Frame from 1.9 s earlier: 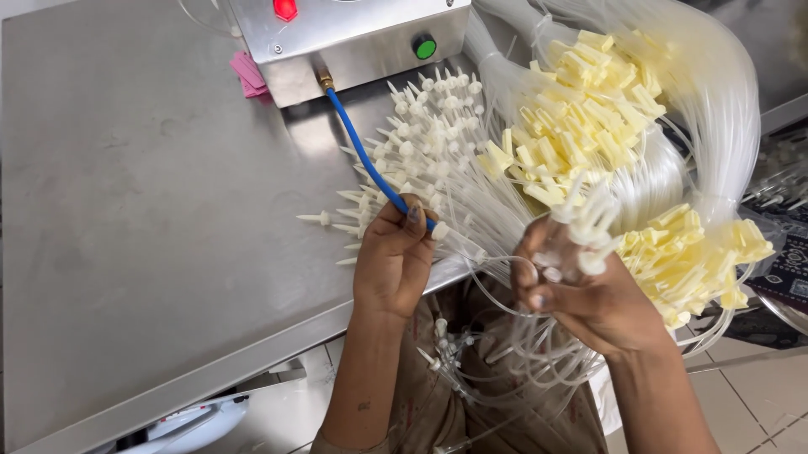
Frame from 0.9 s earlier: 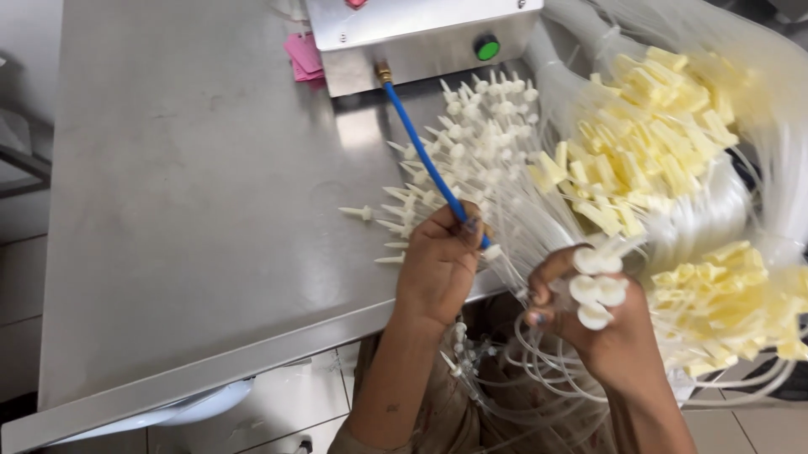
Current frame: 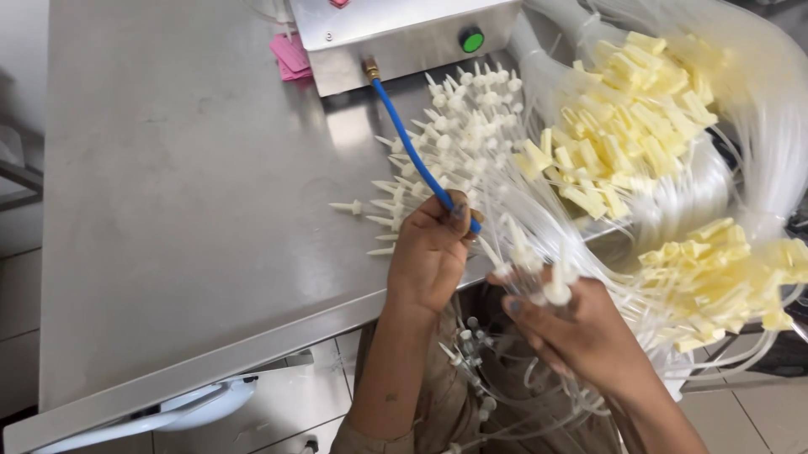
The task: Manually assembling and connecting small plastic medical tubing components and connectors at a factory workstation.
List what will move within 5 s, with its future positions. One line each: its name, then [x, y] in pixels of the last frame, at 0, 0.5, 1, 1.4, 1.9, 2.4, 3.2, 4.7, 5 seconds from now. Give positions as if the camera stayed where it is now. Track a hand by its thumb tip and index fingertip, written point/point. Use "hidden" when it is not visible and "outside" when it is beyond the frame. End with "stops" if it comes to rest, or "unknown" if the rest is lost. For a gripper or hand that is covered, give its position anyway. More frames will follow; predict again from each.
blue air hose: [418, 163] [413, 161] [418, 156] [429, 159] [421, 159] [408, 166] [402, 165] stops
bunch of clear tubes with white spikes: [533, 277] [517, 241] [602, 264] [584, 249] [565, 248] [572, 335] [560, 303] [562, 262] [555, 271]
left hand: [465, 213]/[463, 202] [462, 214]/[458, 204] [459, 211]/[455, 201] [465, 210]/[464, 204] [461, 213]/[458, 205] [462, 225]/[457, 213] [455, 220]/[452, 211] [447, 214]/[445, 209] [449, 217]/[447, 211]
right hand: [516, 305]/[499, 277] [496, 271]/[494, 278] [572, 302]/[552, 272] [542, 298]/[542, 257] [525, 282]/[540, 274] [556, 366]/[549, 343] [524, 303]/[528, 287] [514, 293]/[519, 269] [511, 301]/[520, 292]

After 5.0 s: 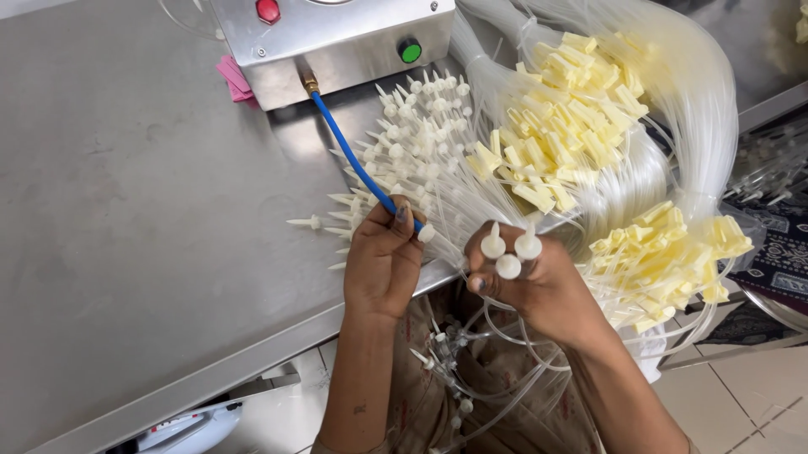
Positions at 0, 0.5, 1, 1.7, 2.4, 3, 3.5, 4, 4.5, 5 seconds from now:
bunch of clear tubes with white spikes: [509, 253] [475, 245] [454, 229] [562, 261] [510, 243] [481, 251] [432, 195] [540, 252] [506, 234] [488, 275]
right hand: [472, 287]/[478, 277] [451, 262]/[446, 237] [437, 242]/[447, 220] [531, 306]/[509, 264] [478, 273]/[479, 265] [457, 267]/[445, 220] [417, 221]/[423, 189] [506, 299]/[490, 276] [467, 274]/[469, 260] [491, 276]/[469, 272]

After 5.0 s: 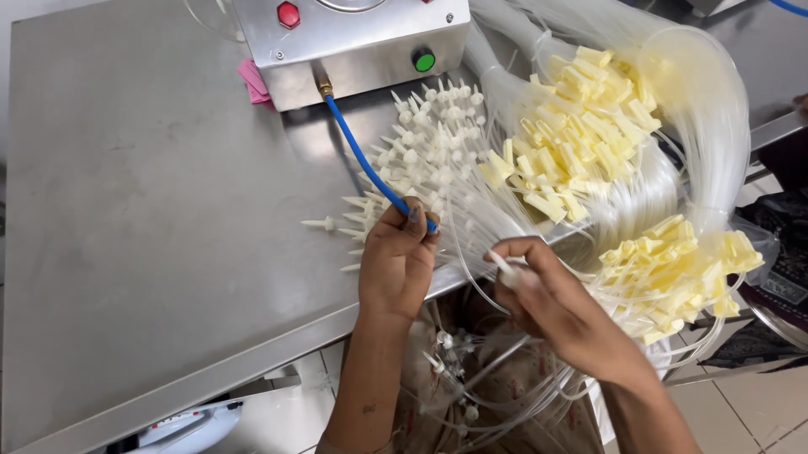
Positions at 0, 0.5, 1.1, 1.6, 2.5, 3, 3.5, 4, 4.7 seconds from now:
bunch of clear tubes with white spikes: [511, 277] [440, 223] [466, 246] [468, 247] hidden hidden hidden hidden hidden
bunch of clear tubes with white spikes: hidden hidden hidden hidden hidden [501, 103] [514, 120] [405, 241] [367, 280]
left hand: [419, 211]/[417, 207] [423, 214]/[418, 205] [416, 211]/[414, 208] [421, 213]/[418, 209] [426, 222]/[425, 215] [431, 220]/[460, 220] [479, 126]/[518, 116] [473, 337]/[433, 291] [280, 286]/[285, 318]
right hand: [515, 278]/[492, 274] [440, 217]/[454, 196] [541, 306]/[520, 281] [492, 272]/[493, 255] [505, 197]/[536, 208] [528, 129]/[530, 149] [546, 186]/[542, 209] [477, 261]/[463, 269] [421, 296]/[427, 284]

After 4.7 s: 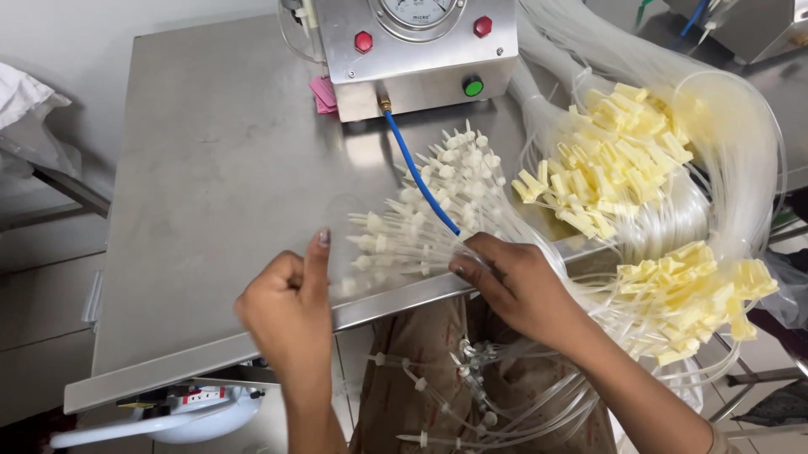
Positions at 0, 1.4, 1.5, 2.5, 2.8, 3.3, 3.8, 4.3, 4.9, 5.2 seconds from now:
blue air hose: [418, 180] [418, 180] [418, 180] [418, 180] [418, 180] [418, 180] [424, 165] [438, 171] [446, 170] [444, 205]
bunch of clear tubes with white spikes: [410, 250] [380, 294] [380, 310] outside outside [642, 335] [595, 276] [573, 256] [521, 205] [549, 218]
left hand: [340, 242]/[339, 272] [407, 377]/[350, 199] [426, 392]/[345, 199] [736, 398]/[693, 357] [737, 451]/[680, 372] [618, 351]/[602, 292] [446, 188]/[452, 187] [463, 197]/[465, 195] [475, 211]/[471, 184] [440, 208]/[433, 202]
right hand: [456, 268]/[461, 260] [462, 348]/[452, 274] [450, 354]/[435, 265] [774, 312]/[741, 335] [779, 347]/[756, 308] [593, 398]/[570, 311] [564, 299]/[552, 276] [538, 271]/[537, 250] [519, 238]/[515, 239] [540, 263]/[558, 218]

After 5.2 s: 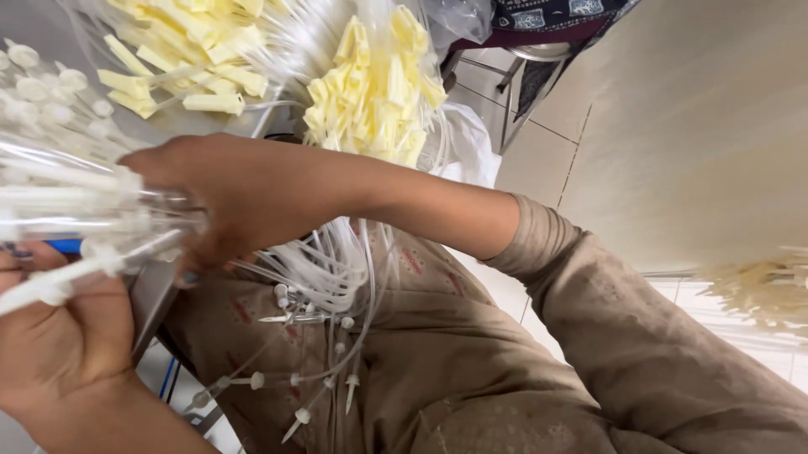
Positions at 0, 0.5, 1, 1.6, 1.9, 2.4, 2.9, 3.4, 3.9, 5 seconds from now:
blue air hose: [61, 246] outside outside outside outside outside outside outside outside outside
bunch of clear tubes with white spikes: [107, 214] [107, 232] [228, 206] [183, 209] [155, 237] [160, 233] [129, 226] [212, 218] [197, 231] [183, 260]
left hand: [43, 265]/[20, 269] [94, 272]/[45, 255] [37, 272]/[21, 270] [31, 278]/[17, 276] [30, 279]/[12, 275] [27, 278]/[13, 277] [23, 278]/[8, 279] [29, 280]/[13, 279] [43, 273]/[24, 272] [34, 275]/[22, 276]
right hand: [168, 276]/[125, 200] [148, 286]/[148, 259] [241, 296]/[206, 262] [156, 304]/[153, 246] [177, 318]/[136, 261] [151, 296]/[144, 285] [134, 268]/[122, 268] [204, 317]/[173, 278] [202, 311]/[169, 279] [168, 305]/[170, 310]

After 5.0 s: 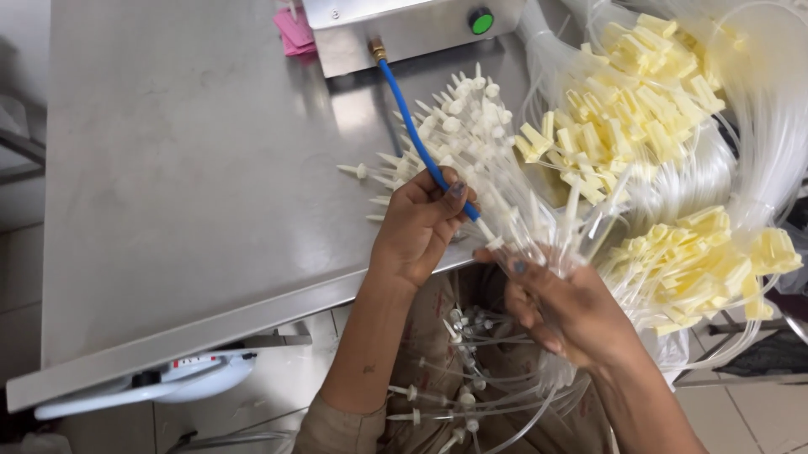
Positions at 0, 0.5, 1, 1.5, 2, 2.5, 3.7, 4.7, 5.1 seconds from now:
bunch of clear tubes with white spikes: [540, 246] [526, 206] [558, 239] [594, 245] [610, 284] [522, 217] [602, 245] [612, 304] [640, 328]
right hand: [516, 263]/[489, 262] [495, 237]/[493, 242] [548, 249]/[533, 234] [548, 272]/[558, 229] [594, 298]/[558, 266] [493, 234]/[493, 230] [538, 292]/[534, 252] [563, 315]/[536, 310] [593, 334]/[560, 322]

